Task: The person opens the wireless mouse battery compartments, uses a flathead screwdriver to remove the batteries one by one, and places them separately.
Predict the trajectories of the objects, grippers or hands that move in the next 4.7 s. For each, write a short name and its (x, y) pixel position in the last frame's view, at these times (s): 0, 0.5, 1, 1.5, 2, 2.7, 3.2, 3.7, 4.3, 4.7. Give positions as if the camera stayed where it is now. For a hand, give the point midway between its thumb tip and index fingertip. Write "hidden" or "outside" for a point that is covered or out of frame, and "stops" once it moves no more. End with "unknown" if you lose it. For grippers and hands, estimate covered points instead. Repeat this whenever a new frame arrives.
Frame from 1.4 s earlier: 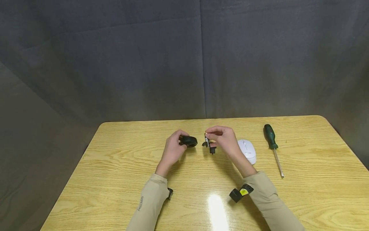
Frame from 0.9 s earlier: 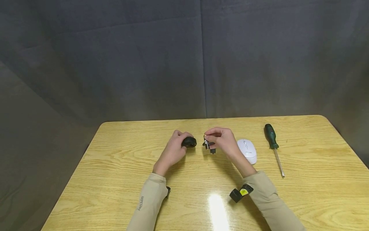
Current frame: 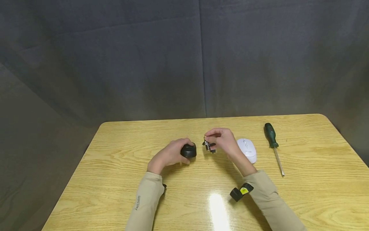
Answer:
slim black battery: (206, 144) (206, 145) (206, 145) (207, 146) (206, 151) (204, 157) stops
left hand: (192, 152) (193, 154) (193, 151) (194, 148) (192, 146) (192, 146) (192, 145) (193, 144) (196, 139) (210, 138)
right hand: (205, 136) (204, 137) (204, 136) (205, 137) (204, 143) (201, 150) (200, 151) (202, 146) (216, 137) (228, 135)

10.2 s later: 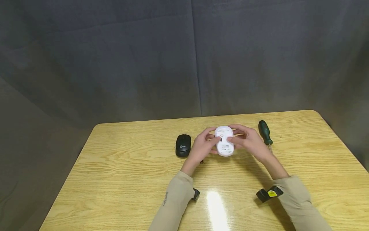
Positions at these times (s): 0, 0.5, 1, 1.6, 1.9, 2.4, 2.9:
white battery cover: (225, 132) (225, 130) (226, 131) (226, 129) (228, 128) (241, 119) (241, 121)
right hand: (226, 132) (225, 132) (225, 132) (226, 132) (227, 131) (237, 126) (240, 124)

